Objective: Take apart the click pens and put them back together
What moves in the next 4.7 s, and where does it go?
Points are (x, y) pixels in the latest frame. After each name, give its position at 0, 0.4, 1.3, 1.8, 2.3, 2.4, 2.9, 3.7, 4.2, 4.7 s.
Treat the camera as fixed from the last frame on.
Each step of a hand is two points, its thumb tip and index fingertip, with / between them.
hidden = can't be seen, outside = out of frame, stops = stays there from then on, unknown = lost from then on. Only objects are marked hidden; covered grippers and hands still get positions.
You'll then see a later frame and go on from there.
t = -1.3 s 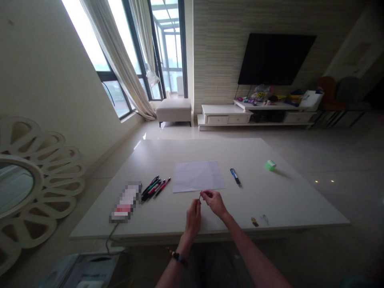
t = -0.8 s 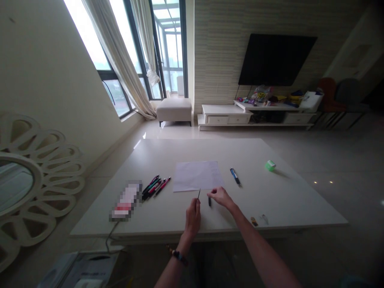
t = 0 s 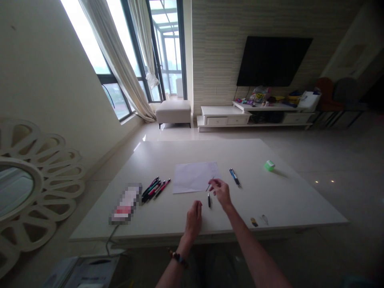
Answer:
red click pen barrel: hidden hidden (209, 201) (209, 201) (197, 203) (196, 202) (194, 206) (198, 207) (199, 210) (191, 206)
thin pen ink refill: (209, 185) (215, 201) (215, 201) (215, 201) (215, 201) (214, 200) (215, 187) (199, 196) (200, 199) (188, 199)
left hand: (200, 204)/(203, 206) (200, 203)/(202, 205) (154, 221)/(151, 222) (206, 205)/(203, 206) (198, 209)/(196, 211) (198, 209)/(196, 210) (197, 207)/(198, 208) (200, 210)/(201, 207) (200, 210)/(203, 210) (193, 206)/(193, 201)
right hand: (210, 182)/(209, 185) (219, 194)/(219, 198) (237, 196)/(234, 198) (236, 196)/(233, 198) (219, 205)/(220, 206) (216, 207)/(218, 207) (212, 192)/(211, 195) (200, 201)/(198, 202) (201, 199)/(200, 199) (217, 197)/(215, 194)

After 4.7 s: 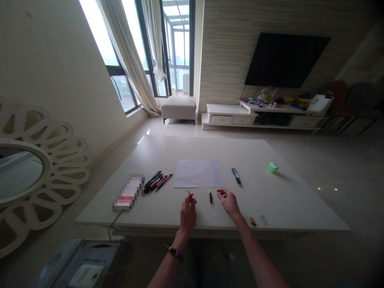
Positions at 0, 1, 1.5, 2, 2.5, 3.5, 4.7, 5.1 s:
black pen grip section: (211, 197) (211, 197) (211, 197) (211, 197) (211, 197) (209, 186) (201, 198) (203, 200)
thin pen ink refill: (189, 194) (198, 194) (199, 195) (199, 195) (199, 195) (199, 194) hidden hidden
left hand: (193, 201)/(194, 196) (195, 201)/(197, 199) (197, 201)/(199, 204) (197, 202)/(199, 203) (197, 202)/(199, 204) (196, 201)/(198, 202) stops
right hand: (217, 194)/(215, 191) (212, 191)/(213, 191) (207, 188)/(207, 188) (207, 188)/(207, 188) (204, 190)/(204, 190) (212, 183)/(210, 186) (204, 194)/(208, 204) (204, 194)/(208, 203)

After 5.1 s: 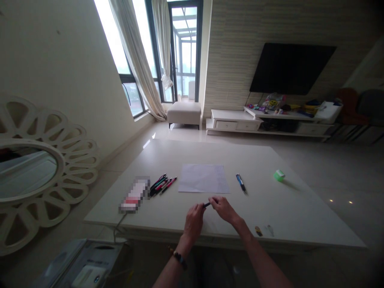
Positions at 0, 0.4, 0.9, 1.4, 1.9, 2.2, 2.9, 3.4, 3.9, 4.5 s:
red click pen barrel: hidden hidden hidden hidden hidden (203, 206) (239, 172) (235, 168) (229, 169) (234, 174)
black pen grip section: (207, 205) (206, 204) (206, 205) (206, 204) (205, 203) (194, 193) (228, 183) (228, 178) (222, 173) (225, 176)
left hand: (204, 209)/(205, 206) (204, 209)/(206, 206) (204, 209)/(206, 207) (204, 209)/(206, 207) (202, 207)/(203, 205) (200, 196)/(203, 199) (193, 197)/(195, 188) stops
right hand: (209, 198)/(212, 207) (209, 199)/(212, 208) (209, 201)/(212, 209) (210, 201)/(214, 212) (210, 199)/(210, 210) (208, 219)/(207, 207) (241, 168)/(240, 176) (239, 164)/(235, 169) (229, 166)/(223, 170) (223, 175)/(221, 177)

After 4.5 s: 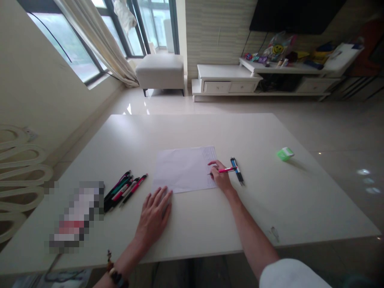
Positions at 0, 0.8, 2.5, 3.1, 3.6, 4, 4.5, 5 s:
red click pen barrel: (229, 170) (225, 170) (243, 176) stops
black pen grip section: (215, 172) (214, 174) (251, 190) stops
red click pen barrel: (137, 185) (137, 185) hidden (187, 209) (184, 203) (182, 205) (182, 203) (183, 206)
black pen grip section: hidden hidden hidden (203, 231) (190, 211) (187, 212) (187, 213) (188, 217)
right hand: (212, 168)/(209, 170) (213, 171)/(211, 176) (247, 208)/(242, 203) (195, 233)/(194, 230) (194, 206)/(196, 219) (191, 206)/(196, 217) (188, 211)/(192, 218) (186, 221)/(187, 215)

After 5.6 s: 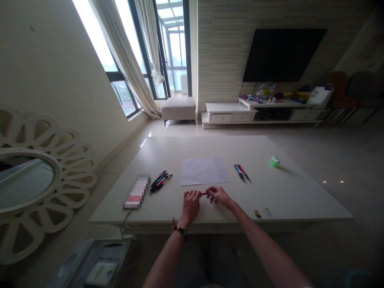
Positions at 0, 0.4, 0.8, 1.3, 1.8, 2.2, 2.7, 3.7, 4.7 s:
black pen grip section: (208, 193) (208, 193) (209, 192) (212, 189) (214, 187) (211, 183) (224, 189) (221, 196) hidden
thin pen ink refill: hidden hidden (204, 193) (205, 192) (205, 191) (206, 189) (202, 183) (206, 185) (214, 191)
left hand: (199, 197)/(202, 197) (198, 197)/(202, 197) (198, 198)/(203, 195) (198, 198)/(202, 196) (200, 197)/(204, 190) (207, 193)/(210, 191) (204, 191)/(206, 193) (206, 191)/(209, 194) (204, 190)/(205, 191)
right hand: (206, 191)/(207, 194) (207, 192)/(208, 194) (207, 191)/(208, 193) (207, 192)/(209, 191) (209, 189)/(211, 187) (209, 181)/(207, 180) (220, 190)/(220, 185) (217, 190)/(218, 194) (215, 190)/(215, 192)

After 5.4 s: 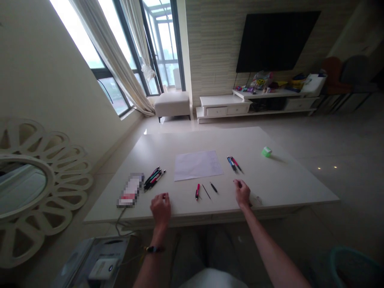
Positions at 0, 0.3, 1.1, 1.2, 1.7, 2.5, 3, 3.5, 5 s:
red click pen barrel: (197, 191) (197, 191) (181, 185) (175, 186) (191, 197) (194, 198) (193, 197) hidden hidden
thin pen ink refill: (206, 191) (206, 191) (206, 191) (205, 190) (205, 177) (198, 186) (195, 191) (188, 192) (196, 195)
small metal pen spring: (202, 198) (202, 198) (202, 198) (202, 198) (202, 198) hidden hidden (199, 197) (198, 191)
left hand: (168, 195)/(167, 196) (156, 203)/(154, 205) (185, 184)/(185, 186) (180, 187)/(180, 187) (193, 195)/(195, 195) (195, 197)/(197, 197) (194, 198)/(197, 196) (188, 200)/(191, 199) (194, 202)/(197, 200)
right hand: (236, 180)/(234, 182) (235, 181)/(233, 182) (220, 185)/(220, 187) (211, 191)/(212, 192) (204, 182)/(203, 185) (196, 190)/(195, 192) (194, 191)/(194, 190) (199, 195)/(200, 197) (201, 192)/(196, 188)

